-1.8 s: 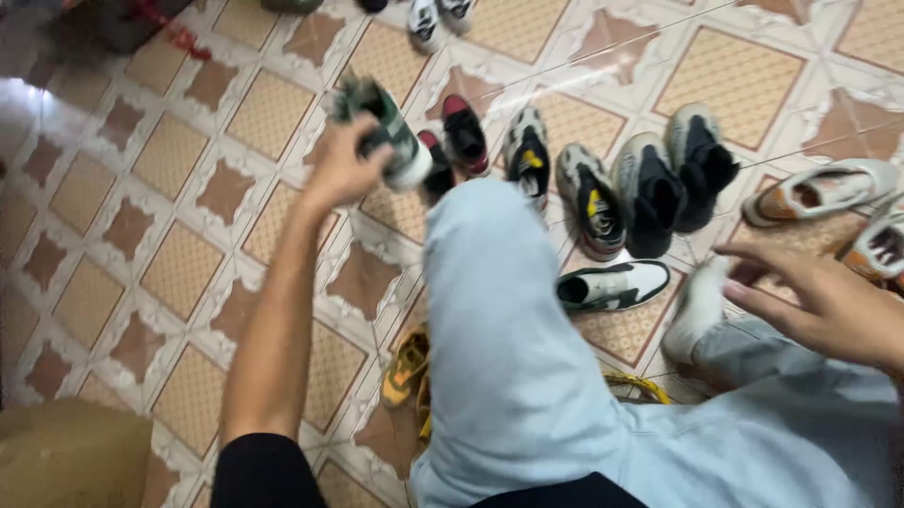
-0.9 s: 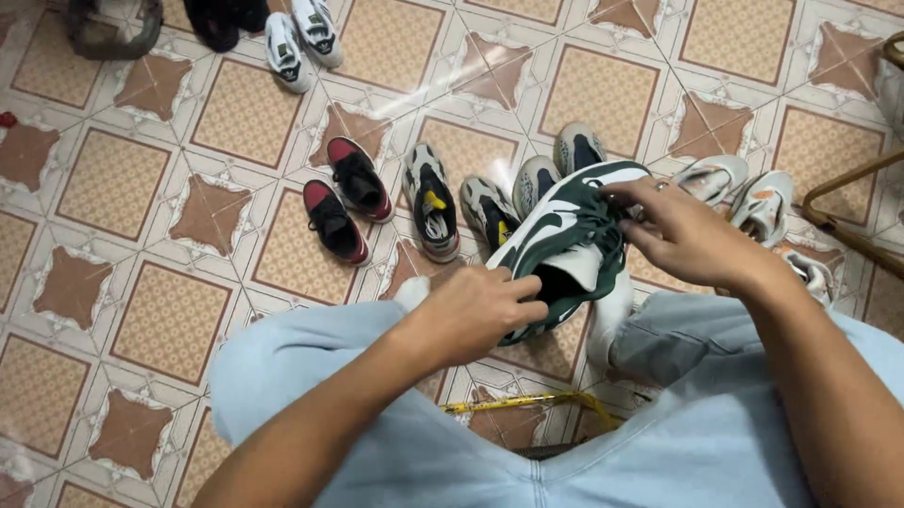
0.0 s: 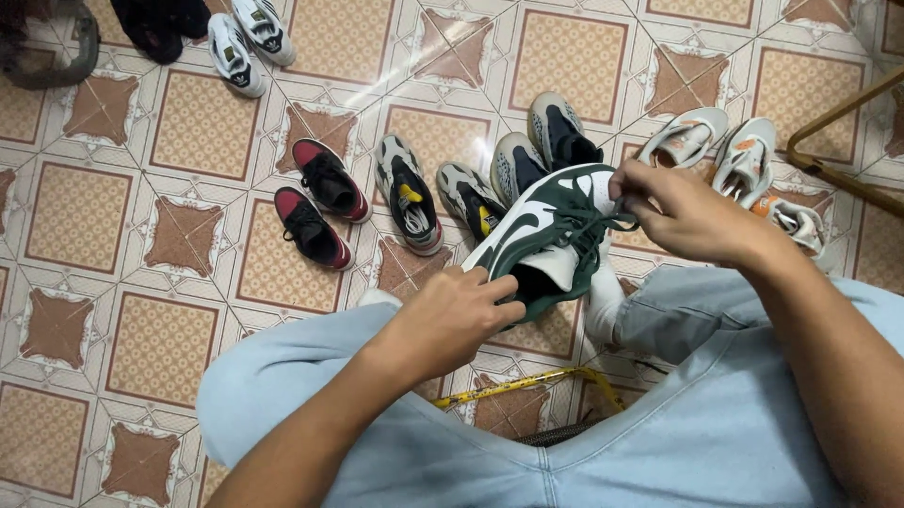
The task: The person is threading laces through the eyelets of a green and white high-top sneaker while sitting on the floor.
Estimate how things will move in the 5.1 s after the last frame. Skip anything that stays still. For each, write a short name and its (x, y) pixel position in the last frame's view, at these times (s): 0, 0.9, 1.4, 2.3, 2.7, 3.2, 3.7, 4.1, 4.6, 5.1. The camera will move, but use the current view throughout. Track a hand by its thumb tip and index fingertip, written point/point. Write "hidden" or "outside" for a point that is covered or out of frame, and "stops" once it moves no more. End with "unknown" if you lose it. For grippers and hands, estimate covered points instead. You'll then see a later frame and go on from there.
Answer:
green and white laced sneaker: (545, 240) (543, 255) (531, 266) (535, 272) (554, 263) (546, 305) (561, 256) (522, 259) (482, 234) (519, 218)
left hand: (490, 312)/(502, 312) (500, 322)/(512, 321) (479, 320)/(500, 323) (503, 357)/(511, 338) (509, 347)/(515, 333) (526, 343)/(520, 291) (522, 297)/(529, 280) (493, 234)/(505, 247) (466, 196)/(472, 225) (507, 210)/(517, 239)
right hand: (639, 207)/(622, 203) (588, 248)/(578, 235) (724, 108)/(733, 136) (555, 228)/(564, 236) (597, 213)/(595, 181) (542, 311)/(526, 291) (548, 304)/(542, 288) (620, 228)/(616, 187) (521, 299)/(532, 295) (497, 299)/(521, 250)

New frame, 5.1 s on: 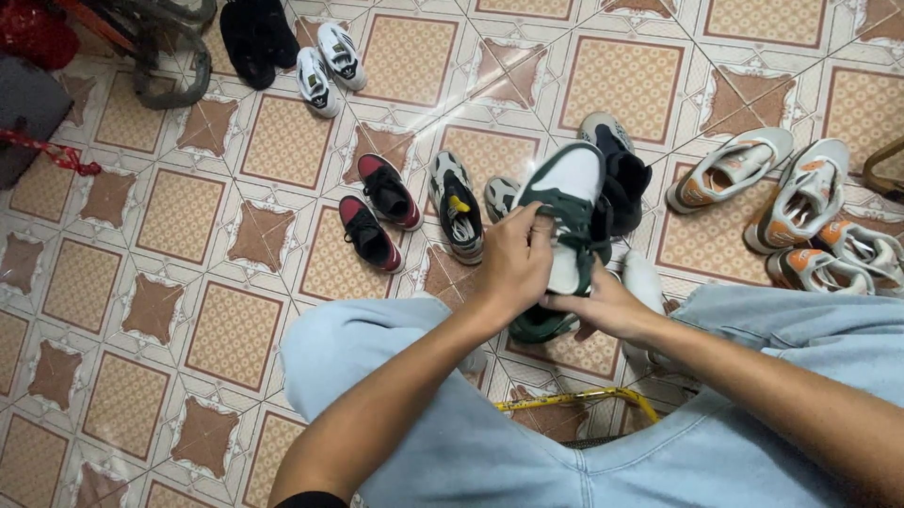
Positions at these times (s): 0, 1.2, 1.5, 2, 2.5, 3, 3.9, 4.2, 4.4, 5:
green and white laced sneaker: (561, 226) (520, 250) (507, 271) (513, 260) (520, 258) (556, 221) (559, 196) (548, 214) (541, 221) (546, 252)
right hand: (538, 304)/(567, 260) (560, 276)/(554, 270) (546, 290)/(538, 281) (552, 288)/(548, 269) (566, 280)/(557, 269) (592, 264)/(592, 247) (612, 255)/(604, 214) (607, 261)/(592, 219) (603, 268)/(583, 227) (594, 275)/(572, 254)

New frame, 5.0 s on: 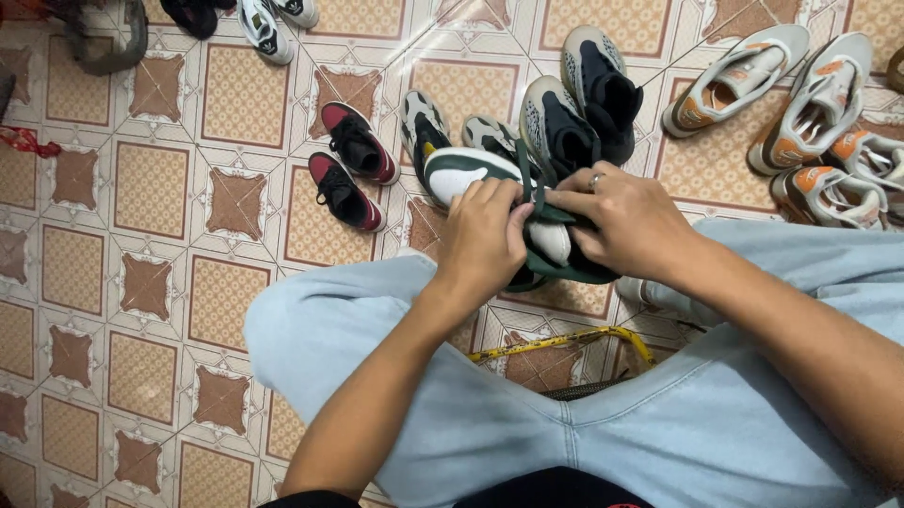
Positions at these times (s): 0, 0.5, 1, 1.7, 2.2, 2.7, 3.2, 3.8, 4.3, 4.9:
green and white laced sneaker: (525, 205) (521, 202) (539, 213) (578, 159) (593, 143) (554, 186) (539, 159) (520, 190) (504, 183) (542, 202)
left hand: (532, 203)/(523, 206) (534, 202)/(534, 202) (545, 207)/(545, 207) (562, 256)/(528, 184) (551, 247)/(517, 229) (539, 235)/(536, 216) (513, 211)/(502, 198) (520, 231)/(510, 211) (485, 216)/(478, 204) (528, 245)/(526, 218)
right hand: (580, 224)/(555, 202) (569, 219)/(539, 206) (549, 226)/(554, 226) (586, 184)/(585, 186) (600, 181)/(601, 175) (596, 189)/(595, 189) (558, 231)/(565, 162) (552, 199)/(561, 201) (553, 285)/(595, 282) (573, 217)/(580, 213)

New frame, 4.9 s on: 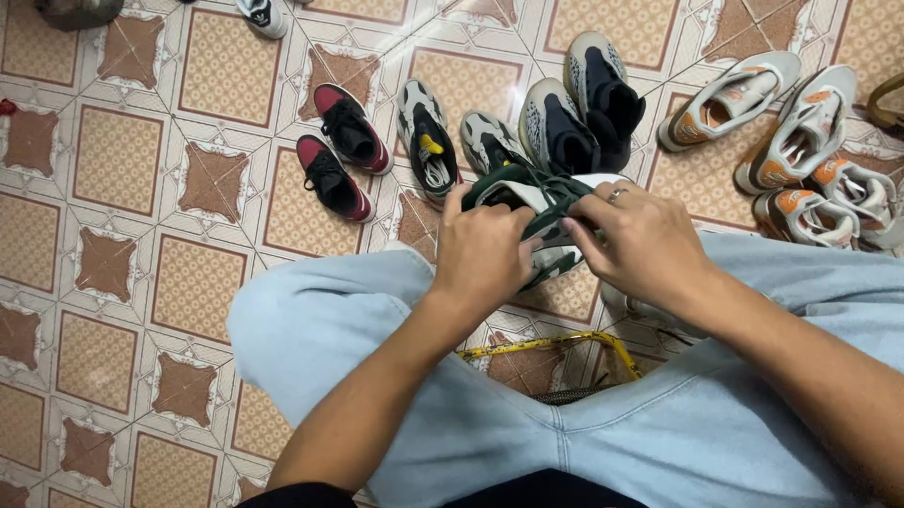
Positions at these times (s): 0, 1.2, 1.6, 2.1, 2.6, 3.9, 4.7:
green and white laced sneaker: (544, 205) (541, 210) (541, 204) (555, 204) (572, 230) (563, 215) (566, 251)
left hand: (527, 247)/(527, 220) (529, 233)/(539, 230) (516, 227)/(532, 222) (536, 232)/(553, 231) (557, 252)/(561, 254) (552, 237)/(548, 223) (540, 242)/(558, 241)
right hand: (575, 222)/(582, 218) (594, 227)/(598, 222) (590, 279)/(568, 285) (621, 196)/(635, 179) (631, 208)/(635, 207) (607, 192)/(609, 180) (586, 223)/(590, 223)

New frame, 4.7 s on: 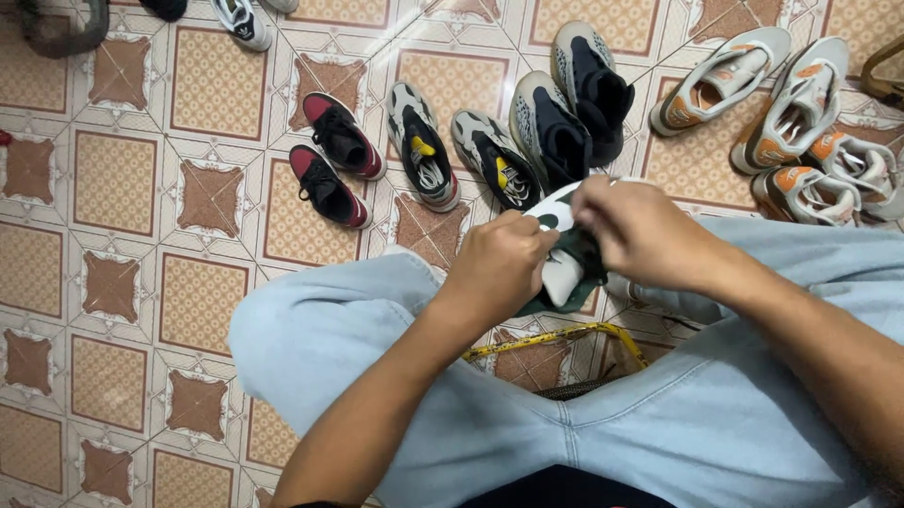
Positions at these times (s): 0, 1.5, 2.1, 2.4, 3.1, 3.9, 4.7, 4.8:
green and white laced sneaker: (562, 247) (548, 226) (555, 253) (559, 241) (556, 248) (549, 197) (561, 235) (549, 227)
left hand: (536, 239)/(554, 238) (517, 227)/(536, 230) (513, 243)/(531, 251) (517, 250)/(530, 241) (522, 263)/(534, 260) (493, 212)/(512, 192) (523, 230)/(538, 229) (518, 226)/(531, 223)
right hand: (582, 218)/(585, 217) (572, 212)/(584, 245) (596, 177)/(591, 197) (622, 226)/(608, 258) (718, 127)/(745, 125) (583, 215)/(580, 182) (599, 203)/(598, 182) (579, 241)/(580, 228)

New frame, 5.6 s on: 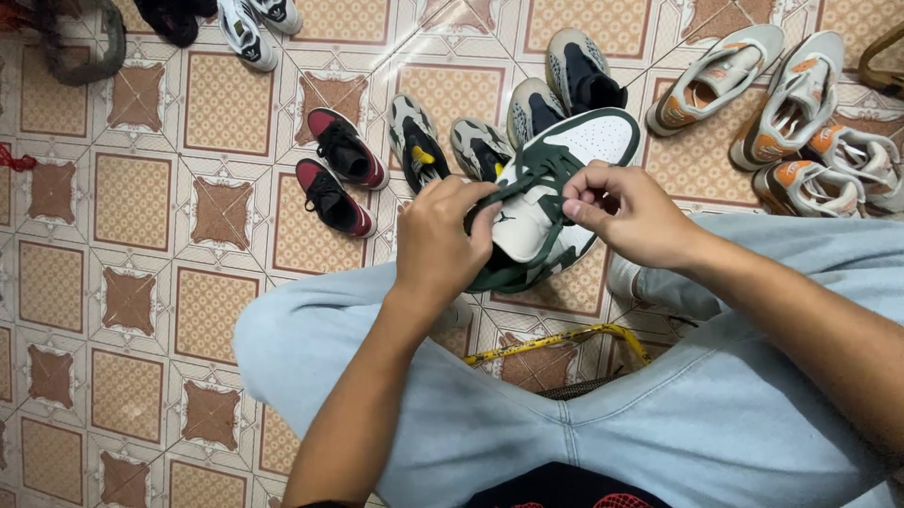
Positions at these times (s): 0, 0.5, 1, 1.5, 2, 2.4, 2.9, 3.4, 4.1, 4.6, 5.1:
green and white laced sneaker: (548, 198) (556, 202) (550, 184) (548, 188) (536, 166) (532, 155) (543, 180) (536, 179) (473, 160) (532, 182) (527, 175)
left hand: (494, 205)/(495, 190) (515, 233)/(510, 230) (496, 203)/(491, 203) (489, 205)/(492, 201) (472, 192)/(472, 190) (463, 186)/(464, 181) (485, 205)/(486, 204) (470, 194)/(466, 195) (411, 187)/(412, 178) (494, 195)/(482, 194) (468, 185)/(464, 184)
right hand: (568, 210)/(567, 213) (571, 228)/(585, 238) (568, 233)/(569, 247) (583, 238)/(580, 246) (601, 231)/(602, 232) (688, 225)/(673, 232) (589, 233)/(594, 255) (579, 233)/(582, 255) (612, 279)/(606, 230) (551, 237)/(562, 227) (582, 251)/(565, 264)

